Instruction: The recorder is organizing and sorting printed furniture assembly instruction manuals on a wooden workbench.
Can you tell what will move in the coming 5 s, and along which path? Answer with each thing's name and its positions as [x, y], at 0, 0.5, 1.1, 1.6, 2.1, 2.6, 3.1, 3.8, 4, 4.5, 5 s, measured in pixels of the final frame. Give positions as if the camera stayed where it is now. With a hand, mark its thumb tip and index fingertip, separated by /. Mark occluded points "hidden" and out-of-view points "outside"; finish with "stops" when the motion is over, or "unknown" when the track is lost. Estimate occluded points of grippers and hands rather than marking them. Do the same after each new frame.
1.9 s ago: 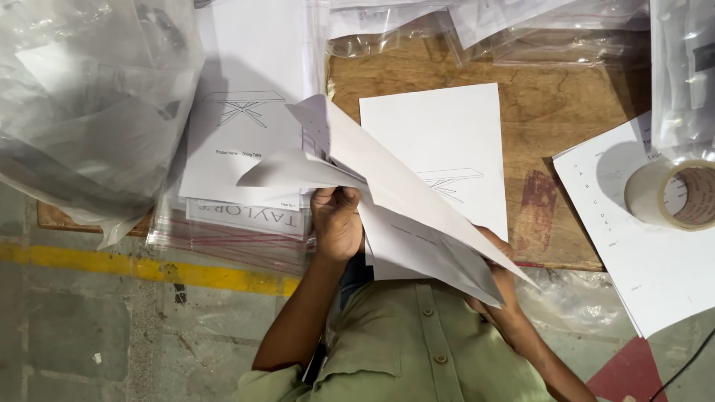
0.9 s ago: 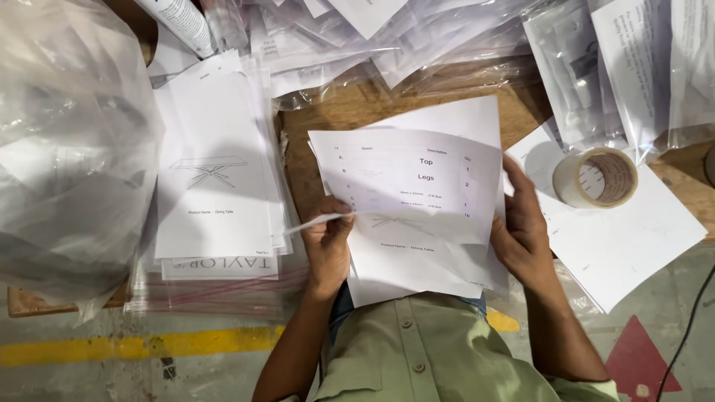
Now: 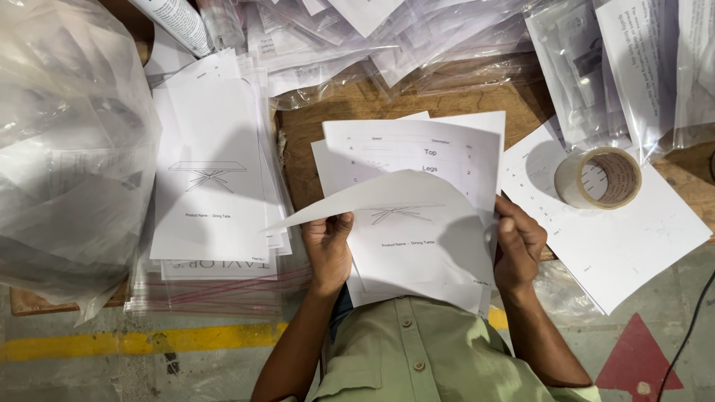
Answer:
dining table instruction manual: [413, 210] [424, 209] [432, 149] [468, 238] [421, 193] [419, 190] [427, 186] [411, 126] [408, 127] [404, 136] [402, 136]
left hand: [350, 215]/[345, 206] [359, 209]/[363, 201] [375, 190]/[358, 174] [345, 229]/[293, 175] [336, 217]/[316, 194] [330, 190]/[290, 179] [323, 184]/[307, 174] [282, 191]/[225, 175] [265, 196]/[225, 180] [268, 196]/[222, 184] [232, 187]/[221, 176]
right hand: [497, 219]/[491, 197] [511, 173]/[499, 169] [499, 249]/[509, 198] [547, 232]/[519, 198] [477, 183]/[478, 162] [499, 182]/[487, 166] [482, 173]/[477, 153] [469, 171]/[472, 165] [467, 171]/[471, 168] [464, 171]/[468, 165] [462, 170]/[466, 161]

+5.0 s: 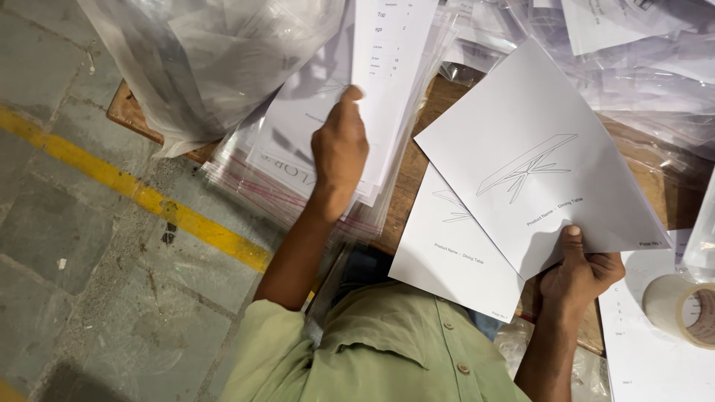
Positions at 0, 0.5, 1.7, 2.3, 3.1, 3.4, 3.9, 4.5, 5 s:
dining table instruction manual: [534, 162] [527, 162] [554, 156] [559, 155] [511, 165] [511, 170] [520, 188] [528, 197] [516, 204]
roll of clear packing tape: [684, 309] [684, 309] [684, 309] [684, 309] [684, 309] [686, 301] [652, 259] [571, 224] [564, 227]
loose dining table instruction pages: [341, 78] [354, 71] [362, 76] [343, 83] stops
left hand: [358, 114]/[355, 99] [376, 118]/[368, 103] [383, 133]/[365, 82] [425, 150]/[406, 98] [470, 183]/[470, 164] [471, 187]/[467, 158] [480, 202]/[477, 181] [500, 171]/[486, 127] [471, 136]/[473, 132]
right hand: [573, 224]/[582, 218] [569, 224]/[577, 216] [580, 224]/[593, 216] [586, 224]/[598, 223] [567, 257]/[586, 244] [625, 296]/[690, 308] [610, 265]/[640, 272] [534, 245]/[562, 242] [507, 263]/[610, 240]

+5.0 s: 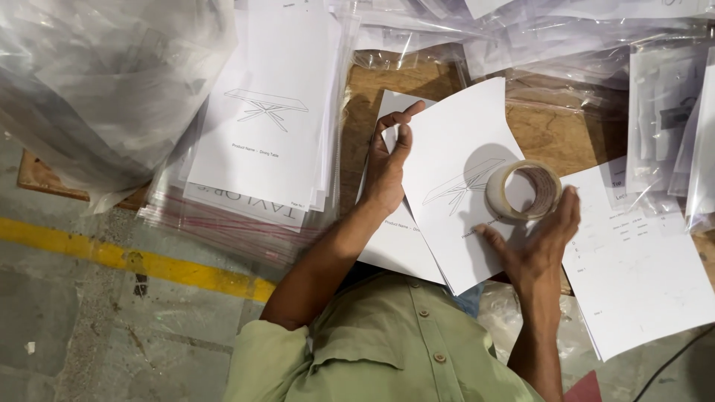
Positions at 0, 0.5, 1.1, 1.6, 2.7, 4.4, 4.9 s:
dining table instruction manual: [467, 184] [470, 170] [480, 169] [484, 167] [493, 182] hidden [462, 170]
cover sheet with table drawing: [400, 229] [400, 229] [400, 229] [400, 229] [400, 229] [407, 184] [303, 176]
roll of clear packing tape: [523, 191] [523, 191] [523, 191] [526, 176] [591, 125] stops
left hand: [406, 128]/[408, 123] [362, 127]/[395, 129] [371, 132]/[402, 122] [392, 127]/[403, 127] [430, 145]/[419, 129] [398, 238]/[415, 219] [326, 255]/[294, 240]
right hand: [476, 240]/[564, 195] [443, 283]/[478, 239] [444, 274]/[471, 241] [509, 202]/[531, 192] [516, 113]/[514, 102] unknown

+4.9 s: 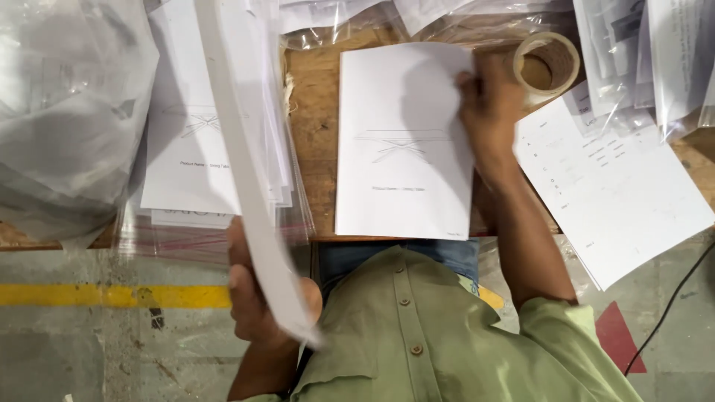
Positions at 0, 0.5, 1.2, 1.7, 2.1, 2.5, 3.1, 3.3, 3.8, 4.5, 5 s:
dining table instruction manual: [404, 143] [317, 95] stops
cover sheet with table drawing: [246, 179] [257, 153] [397, 128] [450, 167] [421, 157] [435, 153] [404, 168] [388, 246] [384, 254] hidden hidden
printed parts list sheets: [612, 184] [612, 184] [612, 184] [612, 184] [612, 184] [631, 187] [503, 149] [445, 134] [426, 138] [444, 169] [436, 143]
roll of clear packing tape: [544, 65] [548, 61] hidden hidden [427, 74] stops
left hand: [273, 260]/[226, 255] [263, 247]/[227, 248] [400, 255]/[405, 245] [426, 244]/[423, 185] [388, 159]/[343, 109] [403, 164]/[359, 121] [424, 180]/[419, 151] [405, 164]/[406, 156] [393, 170]/[362, 128] [411, 209]/[410, 184] [400, 179]/[391, 145]
right hand: [471, 72]/[477, 68] [518, 101]/[551, 74] [465, 155]/[488, 110] [494, 179]/[508, 149] [603, 200]/[620, 189] [637, 265]/[649, 263] [467, 236]/[487, 221] [450, 236]/[478, 208] [493, 153]/[528, 108] [501, 169]/[503, 163] [507, 141]/[506, 133]

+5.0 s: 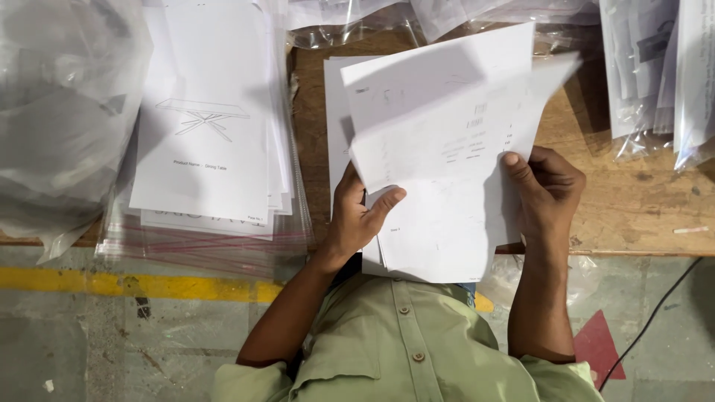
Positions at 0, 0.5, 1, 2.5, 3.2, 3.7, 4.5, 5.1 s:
cover sheet with table drawing: hidden [416, 187] [410, 180] [460, 173] [448, 118] [487, 184] [478, 190] [587, 131]
printed parts list sheets: [445, 162] [559, 135] [619, 140] [588, 118] hidden hidden hidden hidden
left hand: [403, 193]/[396, 158] [389, 181]/[381, 147] [380, 196]/[373, 154] [404, 174]/[358, 115] [356, 142]/[321, 109] [375, 170]/[358, 146] [369, 162]/[341, 141] [313, 181]/[259, 137]
right hand: [510, 160]/[510, 152] [610, 174]/[622, 180] [648, 180]/[683, 167] [503, 200]/[513, 171] [536, 180]/[552, 167] [565, 188]/[582, 163] [579, 181]/[568, 173] [621, 198]/[633, 191]

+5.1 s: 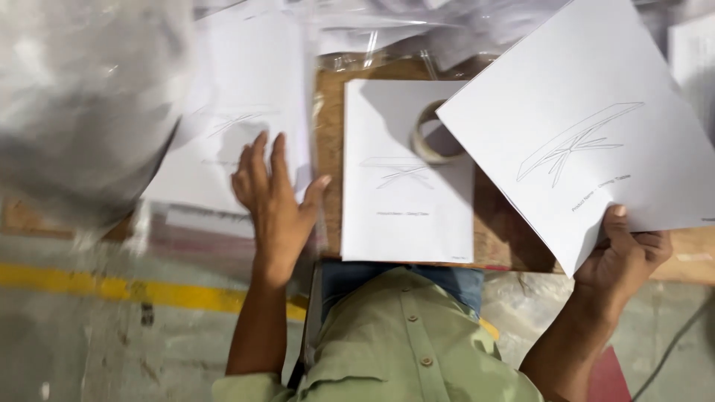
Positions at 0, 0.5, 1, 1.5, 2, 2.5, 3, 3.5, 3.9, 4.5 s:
cover sheet with table drawing: [581, 134] [602, 227] [615, 165] [531, 138] stops
loose dining table instruction pages: [235, 121] [235, 121] [235, 121] [235, 121] [248, 127] [225, 125] [235, 127] [232, 122] [231, 123] [256, 115]
left hand: [327, 182]/[281, 138] [340, 185]/[300, 133] [343, 192]/[297, 142] [330, 213]/[284, 160] [269, 192]/[262, 185] [236, 196]/[198, 188] [288, 195]/[215, 173] [263, 188]/[250, 180] [257, 192]/[253, 197] [283, 195]/[278, 210]
right hand: [617, 207]/[628, 201] [628, 291]/[648, 277] [611, 225]/[642, 214] [594, 228]/[665, 239] [547, 196]/[608, 193] [351, 190]/[345, 163] [296, 180]/[306, 132] [283, 200]/[269, 158] [288, 166]/[297, 109] [274, 137]/[274, 130]

